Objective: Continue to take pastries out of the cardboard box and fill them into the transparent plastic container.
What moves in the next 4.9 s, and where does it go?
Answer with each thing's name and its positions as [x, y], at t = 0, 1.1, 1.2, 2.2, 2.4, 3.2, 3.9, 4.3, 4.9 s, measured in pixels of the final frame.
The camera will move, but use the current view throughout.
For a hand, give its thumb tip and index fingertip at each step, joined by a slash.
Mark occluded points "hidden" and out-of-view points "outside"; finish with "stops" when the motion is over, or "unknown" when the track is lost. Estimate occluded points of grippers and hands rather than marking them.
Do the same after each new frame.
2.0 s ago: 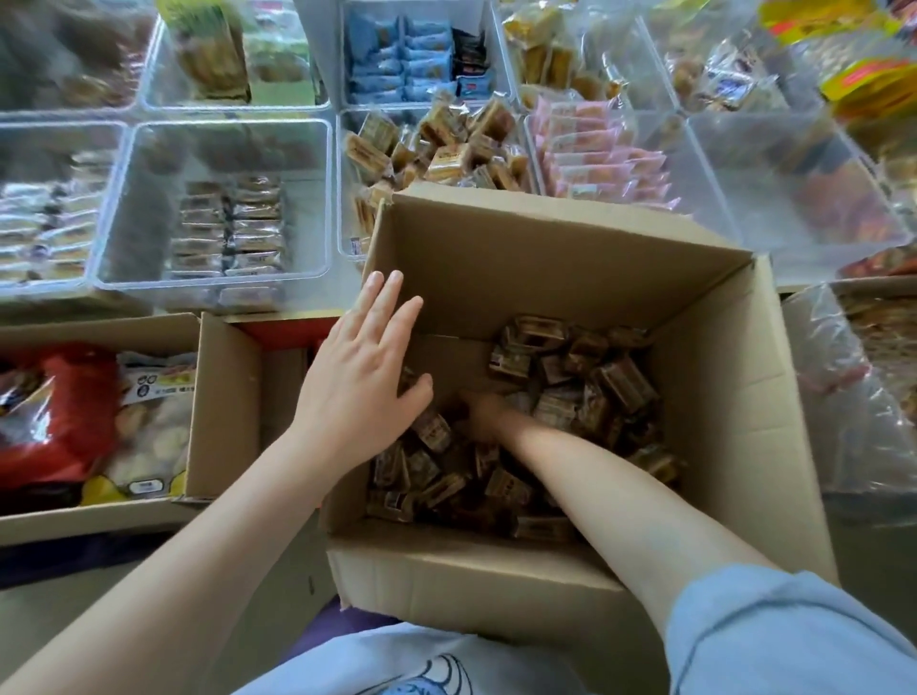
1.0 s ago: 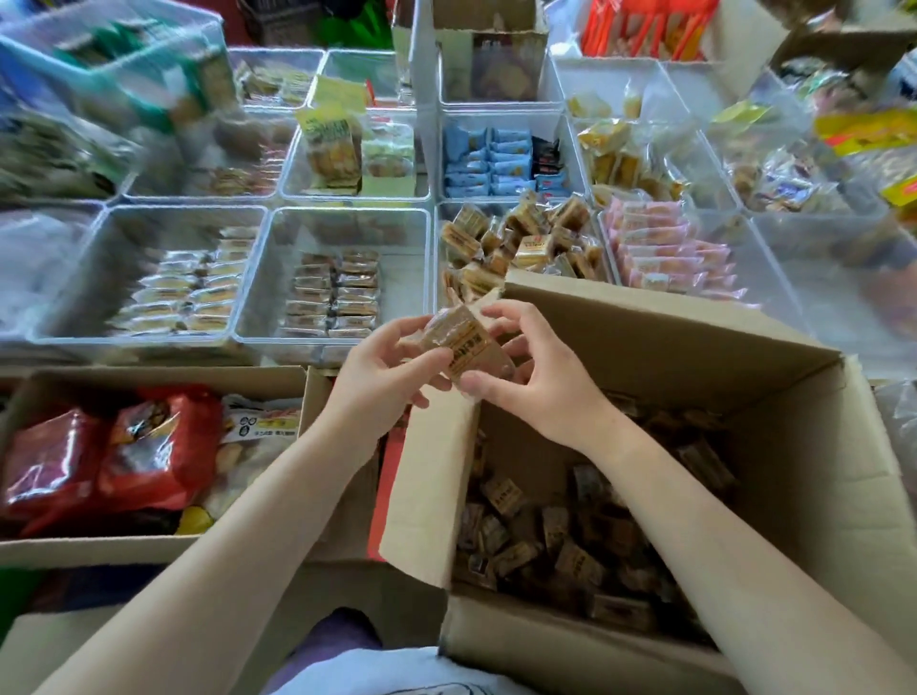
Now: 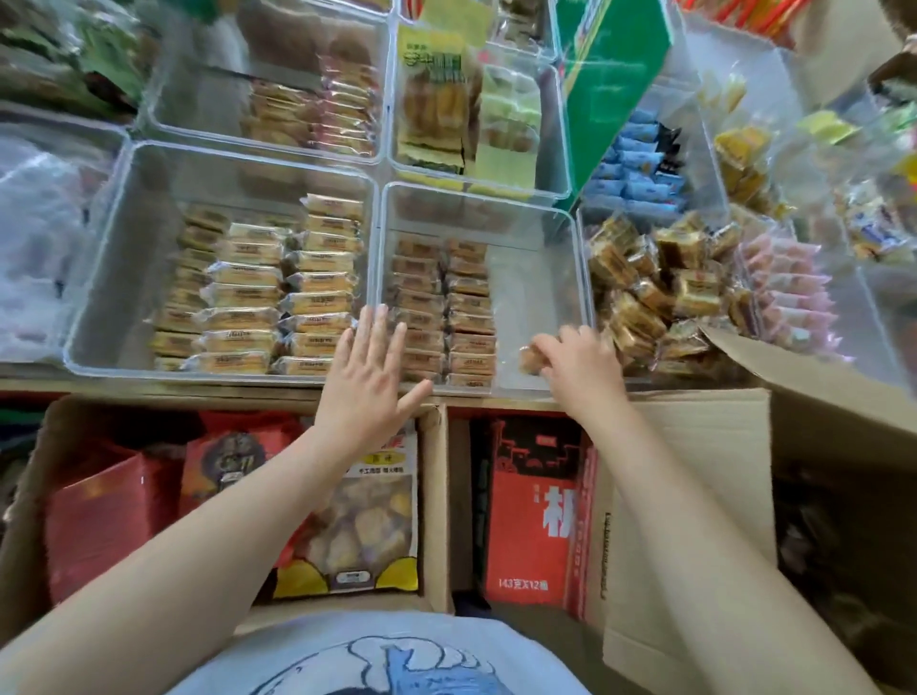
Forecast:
brown wrapped pastry: [533, 358] [513, 383] stops
brown wrapped pastry: hidden hidden hidden hidden [834, 517] [751, 461] [512, 362] [526, 362] [526, 362]
left hand: [428, 375]/[395, 317] [432, 376]/[400, 325] [470, 410]/[451, 362] [814, 564]/[792, 515] [829, 555]/[799, 509] [758, 458]/[744, 395] [486, 438]/[471, 366] [499, 435]/[472, 380] [854, 694]/[804, 601]
right hand: [543, 364]/[538, 345] [595, 432]/[587, 429] [664, 474]/[656, 472] [786, 511]/[785, 488] [847, 498]/[820, 494] [769, 473]/[748, 434] [535, 367]/[527, 367] [551, 351]/[541, 334] [771, 572]/[758, 559]

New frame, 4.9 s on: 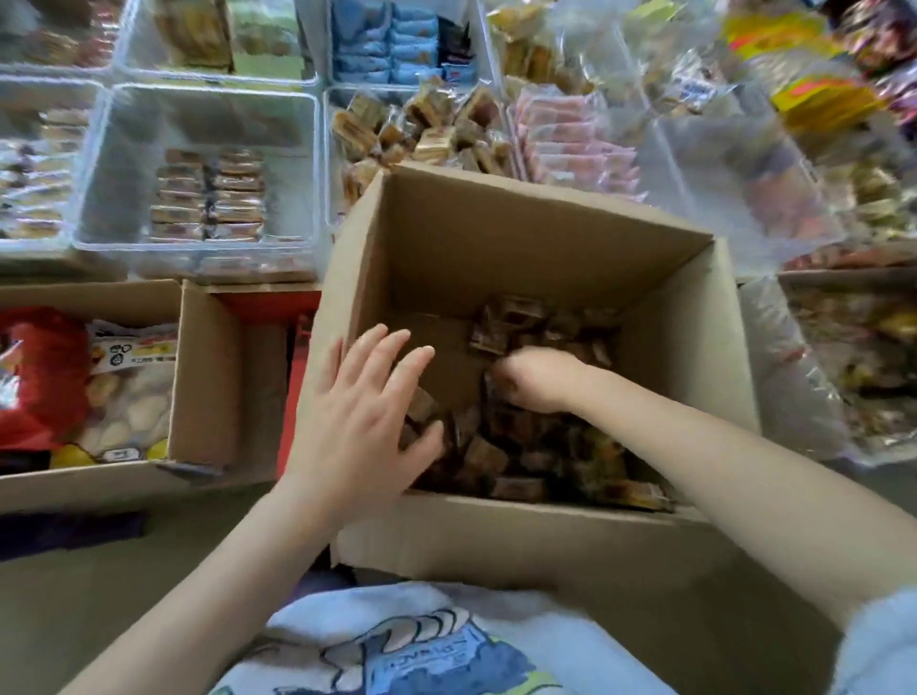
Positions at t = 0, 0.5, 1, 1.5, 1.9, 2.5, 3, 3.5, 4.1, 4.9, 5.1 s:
brown wrapped pastry: hidden hidden [459, 323] [300, 239] [214, 135] [267, 237] [289, 226] stops
yellow wrapped pastry with green label: hidden hidden hidden hidden hidden hidden hidden hidden hidden [215, 232] [96, 212]
large open cardboard box of pastries: [537, 373] [537, 373] [537, 373] [537, 373] [537, 373] [537, 373] [537, 373] [551, 374] [545, 367] [560, 344] [560, 344]
left hand: [439, 423]/[423, 359] [438, 406]/[414, 349] [442, 359]/[418, 313] [270, 231]/[268, 200] [194, 274]/[174, 218] [196, 305]/[175, 236] [285, 295]/[287, 252] [389, 379]/[358, 305] [379, 370]/[359, 311] [165, 215]/[212, 213] [66, 192]/[129, 219]
right hand: [502, 388]/[501, 384] [515, 410]/[511, 400] [474, 346]/[464, 298] [327, 244]/[331, 208] [223, 131]/[217, 99] [283, 233]/[280, 231] [355, 166]/[347, 193] [462, 413]/[457, 407] [445, 433]/[445, 420] [256, 187]/[237, 194] [102, 227]/[72, 177]

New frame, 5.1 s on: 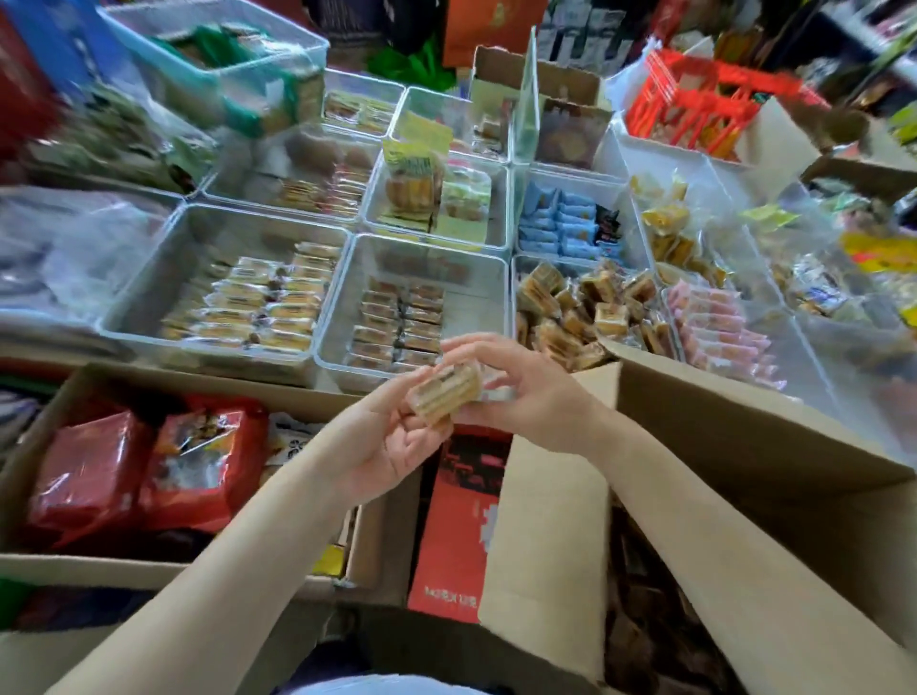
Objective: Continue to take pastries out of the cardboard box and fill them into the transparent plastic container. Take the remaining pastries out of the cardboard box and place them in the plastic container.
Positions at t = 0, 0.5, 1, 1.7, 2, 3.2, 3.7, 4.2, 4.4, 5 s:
yellow wrapped pastry with green label: [444, 391] [331, 319] [258, 235] [246, 257] hidden hidden hidden hidden hidden [259, 254]
brown wrapped pastry: hidden hidden hidden hidden hidden hidden hidden [671, 479] [567, 429] [461, 320]
left hand: [428, 373]/[455, 395] [205, 348]/[190, 333] [223, 332]/[186, 303] [227, 333]/[191, 301] [227, 332]/[192, 302] [647, 550]/[647, 502] [646, 549]/[644, 501] [648, 481]/[661, 450] [539, 428]/[547, 388] [359, 365]/[360, 337]
right hand: [454, 408]/[439, 365] [328, 307]/[323, 324] [263, 248]/[264, 246] [239, 256]/[254, 248] [229, 273]/[255, 246] [665, 616]/[665, 604] [656, 675]/[642, 664] [699, 456]/[632, 470] [572, 409]/[535, 408] [456, 322]/[464, 310]

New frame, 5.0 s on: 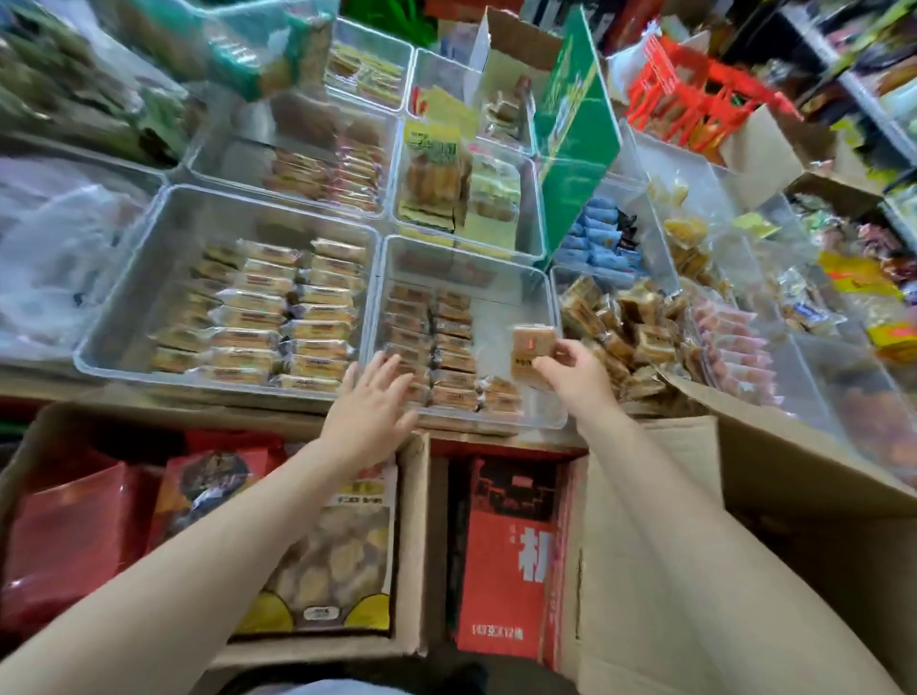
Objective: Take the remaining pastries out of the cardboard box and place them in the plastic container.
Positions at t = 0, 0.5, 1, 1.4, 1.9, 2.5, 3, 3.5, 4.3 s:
brown wrapped pastry: [532, 354] [488, 376] [497, 371] stops
yellow wrapped pastry with green label: hidden hidden hidden hidden hidden [778, 521] [740, 505] [334, 363] [158, 348]
left hand: [422, 406]/[413, 367] [410, 423]/[412, 371] [411, 430]/[407, 376] [709, 582]/[697, 513] [753, 576]/[743, 492] [763, 585]/[755, 497] [766, 496]/[727, 463] [215, 375]/[198, 352] [168, 369]/[102, 310]
right hand: [535, 360]/[541, 347] [482, 376]/[492, 371] [482, 390]/[489, 383] [819, 524]/[794, 534] [699, 566]/[684, 540] [808, 529]/[756, 517] [744, 503]/[709, 478] [357, 375]/[365, 366] [170, 363]/[151, 333]

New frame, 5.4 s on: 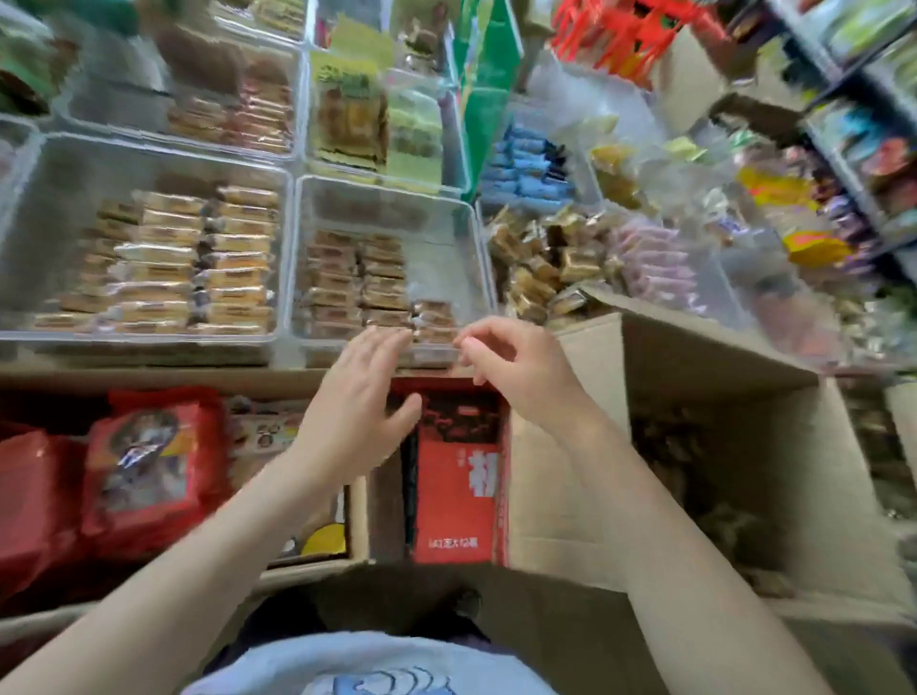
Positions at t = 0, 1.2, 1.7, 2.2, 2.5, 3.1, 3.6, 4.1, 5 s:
brown wrapped pastry: hidden [643, 404] [611, 334] [372, 286] [440, 256] [424, 294] [438, 293] stops
left hand: [420, 390]/[408, 326] [673, 395]/[663, 350] [588, 328]/[588, 311] [368, 270]/[364, 265] [357, 286]/[330, 242] [344, 313]/[327, 281] [348, 310]/[330, 277] [622, 474]/[633, 442] [676, 468]/[661, 430]
right hand: [470, 343]/[459, 349] [650, 402]/[642, 404] [650, 316]/[626, 304] [374, 279]/[377, 289] [443, 255]/[460, 247] [433, 296]/[431, 283] [444, 309]/[428, 310] [701, 392]/[679, 399] [665, 475]/[668, 433]

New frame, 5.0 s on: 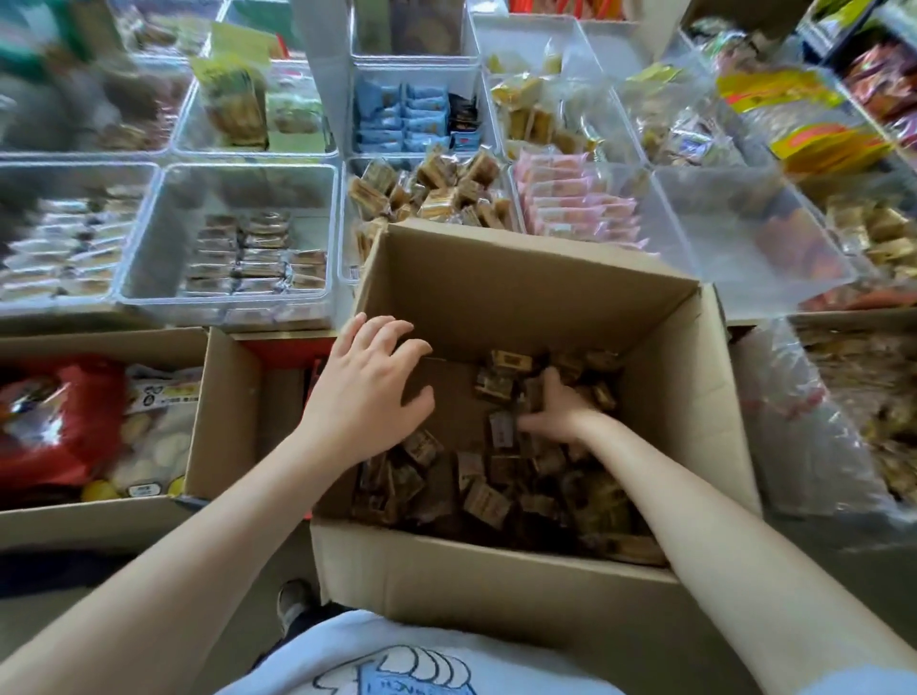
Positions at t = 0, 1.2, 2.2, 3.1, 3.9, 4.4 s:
brown wrapped pastry: hidden [179, 240] [289, 255] [305, 244] stops
brown wrapped pastry: hidden hidden hidden hidden [415, 447] [410, 328]
large open cardboard box of pastries: [537, 430] [537, 430] [537, 430] [567, 423] [542, 414] [549, 424]
left hand: [429, 387]/[423, 348] [82, 225]/[103, 219] [174, 281]/[153, 248] [350, 357]/[349, 311] [357, 353]/[355, 321] [343, 350]/[354, 326]
right hand: [516, 417]/[540, 374] [174, 248]/[194, 237] [295, 268]/[291, 232] [445, 328]/[433, 337] [409, 440]/[418, 440] [409, 313]/[394, 327]

